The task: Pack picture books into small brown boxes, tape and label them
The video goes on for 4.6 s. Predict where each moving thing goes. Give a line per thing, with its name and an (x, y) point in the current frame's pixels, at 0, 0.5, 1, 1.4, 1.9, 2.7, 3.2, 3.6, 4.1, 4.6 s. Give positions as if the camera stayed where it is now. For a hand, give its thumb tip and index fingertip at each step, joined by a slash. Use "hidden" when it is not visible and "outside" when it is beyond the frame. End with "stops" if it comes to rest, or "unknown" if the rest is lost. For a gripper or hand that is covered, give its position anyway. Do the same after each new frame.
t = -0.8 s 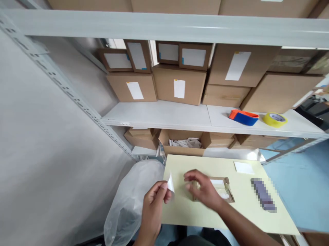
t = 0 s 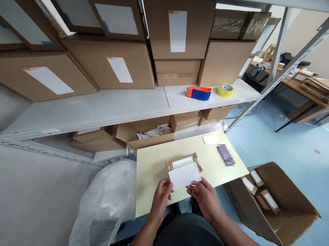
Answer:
white adhesive label: (185, 176) (187, 167) (188, 161) (188, 161) (189, 161) (186, 162) (186, 163) (189, 163) (187, 161) (187, 161)
left hand: (174, 182)/(172, 183) (179, 175)/(177, 179) (177, 168)/(175, 178) (178, 168)/(176, 176) (179, 169)/(177, 176) (176, 172)/(178, 175) (177, 173)/(176, 168) (186, 179)/(186, 164) (186, 176)/(188, 161) (180, 177)/(183, 163)
right hand: (194, 180)/(195, 182) (195, 175)/(194, 172) (193, 171)/(192, 168) (193, 170)/(192, 169) (194, 170)/(192, 170) (178, 182)/(178, 164) (190, 175)/(191, 157) (191, 175)/(191, 158) (188, 177)/(186, 162) (190, 177)/(185, 162)

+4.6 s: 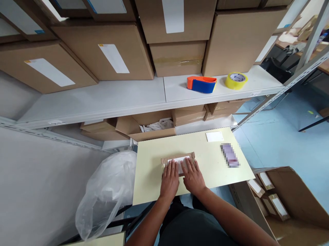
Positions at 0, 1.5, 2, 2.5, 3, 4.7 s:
white adhesive label: (180, 164) (242, 203) outside outside (327, 233) hidden
small taped brown box: (179, 165) (230, 190) (315, 237) (319, 229) (314, 228) hidden
left hand: (175, 176)/(178, 161) (218, 193)/(204, 178) (293, 217)/(286, 207) (300, 214)/(294, 203) (293, 213)/(289, 204) (173, 205)/(172, 197)
right hand: (185, 176)/(181, 161) (248, 212)/(256, 197) outside outside outside (225, 198)/(220, 192)

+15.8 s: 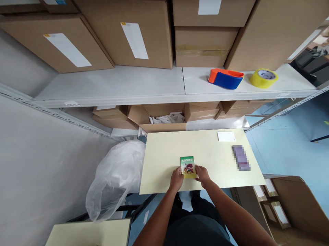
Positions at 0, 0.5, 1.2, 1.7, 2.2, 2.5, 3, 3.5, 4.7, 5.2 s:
small green and yellow picture book: (188, 167) (155, 148) (150, 142) stops
orange and blue tape dispenser: (226, 79) (226, 79) (226, 79) (226, 79) (225, 77) (231, 125) (221, 157) (222, 157) (224, 159) (224, 159)
left hand: (181, 175)/(182, 167) (153, 156)/(152, 148) (149, 152)/(148, 143) (147, 151)/(144, 143) (174, 184)/(171, 169) (177, 184)/(172, 169) (178, 183)/(173, 168) (179, 183)/(174, 168) (124, 182)/(126, 176) (111, 183)/(114, 183)
right hand: (194, 165)/(193, 168) (160, 145)/(159, 149) (153, 138)/(152, 141) (189, 119)/(190, 116) (230, 86)/(229, 82) (237, 133)/(234, 130) (224, 163)/(222, 158) (227, 166)/(224, 159) (177, 180)/(176, 176) (178, 181)/(177, 179)

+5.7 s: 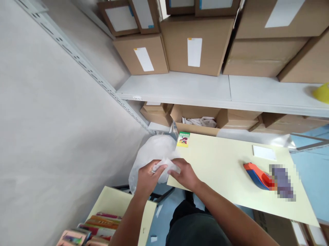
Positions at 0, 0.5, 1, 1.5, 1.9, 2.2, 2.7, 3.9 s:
small green and yellow picture book: (184, 139) (184, 139) (184, 139) (184, 139) (184, 139) (184, 139) (184, 139) (214, 164)
white foam wrapping sheet: (166, 167) (205, 168) (218, 165) (219, 167) (218, 160) (212, 162) (208, 175) (212, 177)
left hand: (164, 163)/(161, 162) (179, 164)/(179, 165) (192, 153)/(191, 155) (190, 152)/(189, 155) (190, 146)/(187, 151) (188, 149)/(184, 154) (183, 161)/(183, 156) (212, 164)/(208, 164)
right hand: (170, 171)/(170, 163) (227, 154)/(222, 154) (252, 173)/(255, 174) (248, 180)/(250, 180) (247, 172)/(249, 172) (243, 175)/(246, 178) (242, 186)/(245, 188) (249, 185)/(249, 185)

